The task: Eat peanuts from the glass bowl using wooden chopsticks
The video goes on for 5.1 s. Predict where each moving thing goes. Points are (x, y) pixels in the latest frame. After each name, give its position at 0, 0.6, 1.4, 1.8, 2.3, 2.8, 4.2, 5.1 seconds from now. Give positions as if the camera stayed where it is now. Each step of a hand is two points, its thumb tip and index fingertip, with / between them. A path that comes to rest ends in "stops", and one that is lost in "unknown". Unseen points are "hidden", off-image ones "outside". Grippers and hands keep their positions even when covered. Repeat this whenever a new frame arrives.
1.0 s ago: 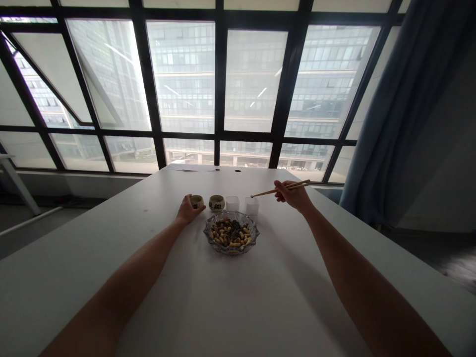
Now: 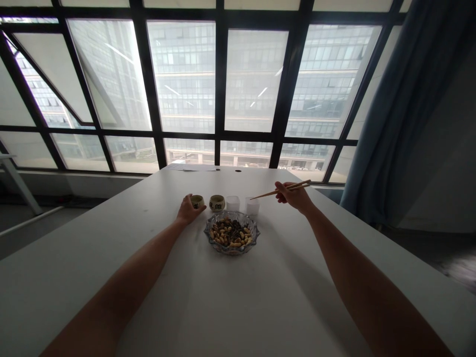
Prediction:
wooden chopsticks: (281, 190) (260, 206) (266, 204) (266, 203) (268, 202) (266, 200) (278, 191) (274, 192)
left hand: (204, 207)/(193, 195) (216, 207)/(204, 218) (219, 211)/(210, 219) (219, 212)/(209, 220) (218, 214)/(209, 220) (218, 213)/(210, 220) (203, 207)/(189, 194) (204, 210)/(198, 194)
right hand: (273, 182)/(276, 192) (253, 201)/(259, 207) (252, 200)/(262, 209) (252, 200)/(262, 208) (253, 201)/(264, 210) (253, 197)/(263, 206) (268, 180)/(273, 192) (262, 185)/(268, 196)

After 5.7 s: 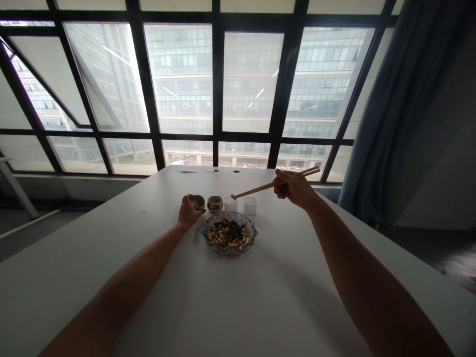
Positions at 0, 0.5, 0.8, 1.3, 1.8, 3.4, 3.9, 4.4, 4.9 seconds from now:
wooden chopsticks: (277, 183) (278, 184) (277, 185) (277, 188) (276, 187) (246, 200) (266, 213) (255, 234) (253, 239)
left hand: (203, 209)/(193, 196) (202, 206)/(189, 197) (209, 206)/(201, 191) (216, 206)/(216, 195) (215, 209)/(216, 196) unknown
right hand: (273, 168)/(275, 181) (273, 169)/(277, 182) (272, 171)/(277, 183) (272, 173)/(275, 185) (274, 174)/(275, 186) (240, 192)/(241, 202) (256, 201)/(258, 215) (246, 227)/(250, 240) (246, 231)/(247, 242)

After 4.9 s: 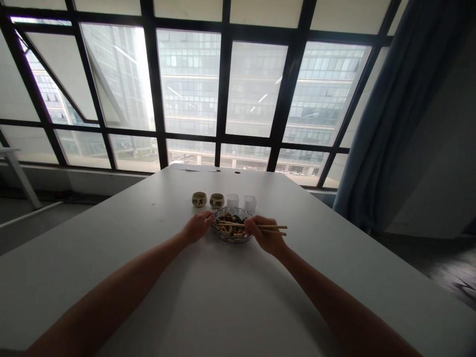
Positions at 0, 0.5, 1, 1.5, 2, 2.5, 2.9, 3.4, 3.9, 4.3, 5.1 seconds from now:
wooden chopsticks: (252, 227) (252, 228) (255, 227) (260, 226) (262, 224) (256, 228) (251, 230) (271, 217) (274, 217) (276, 218) (283, 213)
right hand: (247, 220)/(247, 230) (245, 222)/(247, 234) (247, 222)/(252, 235) (253, 219)/(257, 232) (255, 216)/(257, 229) (247, 224)/(249, 232) (242, 227)/(243, 233) (269, 207)/(265, 218) (274, 206)/(270, 216) (277, 205)/(274, 216) (279, 202)/(275, 213)

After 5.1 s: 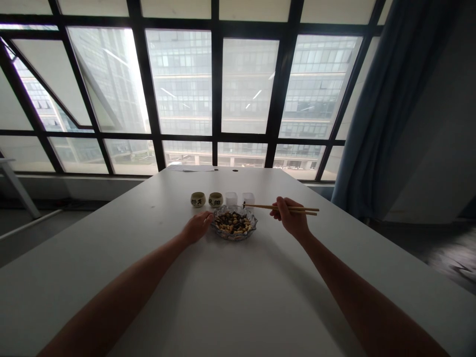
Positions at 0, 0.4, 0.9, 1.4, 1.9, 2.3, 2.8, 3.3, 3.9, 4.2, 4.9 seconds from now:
wooden chopsticks: (281, 208) (273, 217) (274, 216) (274, 214) (275, 213) (267, 218) (272, 209) (274, 212) (250, 195) (254, 191) (266, 216)
small dark seed: hidden hidden hidden hidden hidden hidden (232, 206) (241, 203) (231, 192) hidden hidden
left hand: (211, 215)/(214, 218) (211, 215)/(214, 218) (211, 215)/(214, 218) (211, 215)/(214, 219) (212, 215)/(214, 219) (212, 215)/(214, 218) (211, 215)/(214, 218) (212, 215)/(214, 218) (212, 215)/(213, 220) (211, 215)/(213, 220) (216, 219)/(217, 209)
right hand: (277, 197)/(273, 208) (262, 210)/(269, 220) (264, 209)/(267, 220) (272, 203)/(269, 213) (270, 203)/(270, 215) (258, 213)/(262, 223) (273, 198)/(269, 209) (268, 203)/(268, 213) (244, 189)/(248, 199) (248, 185)/(251, 194) (259, 208)/(261, 220)

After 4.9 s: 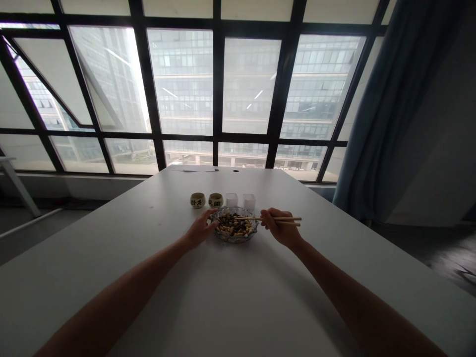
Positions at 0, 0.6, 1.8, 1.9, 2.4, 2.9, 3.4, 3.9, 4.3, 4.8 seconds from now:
wooden chopsticks: (268, 219) (266, 222) (266, 222) (264, 223) (267, 220) (263, 220) (251, 225) (252, 227) (255, 226) (251, 227)
left hand: (217, 221)/(217, 210) (218, 227)/(219, 226) (217, 228)/(215, 232) (218, 229)/(215, 232) (214, 225)/(217, 216) (211, 216)/(215, 212) stops
right hand: (261, 211)/(263, 223) (259, 214)/(261, 226) (258, 214)/(260, 226) (257, 215)/(259, 228) (259, 212)/(261, 223) (257, 215)/(257, 223) (247, 219)/(247, 228) (246, 220)/(245, 230) (246, 221)/(248, 229) (242, 225)/(241, 229)

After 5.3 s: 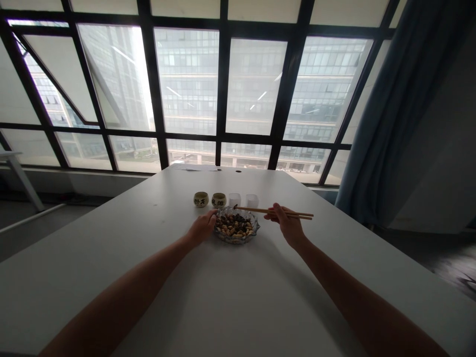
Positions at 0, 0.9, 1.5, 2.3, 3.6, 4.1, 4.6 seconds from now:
small dark seed: (235, 207) (240, 205) (238, 206) (236, 206) (247, 197) (247, 195) hidden
left hand: (214, 215)/(218, 211) (207, 204)/(200, 190) (206, 204)/(199, 188) (206, 203)/(196, 189) (233, 200)/(237, 187) (238, 204)/(240, 188) (238, 203)/(239, 189)
right hand: (273, 203)/(268, 211) (261, 216)/(260, 222) (269, 208)/(265, 216) (273, 204)/(267, 213) (286, 199)/(277, 208) (282, 200)/(274, 208) (281, 199)/(273, 206)

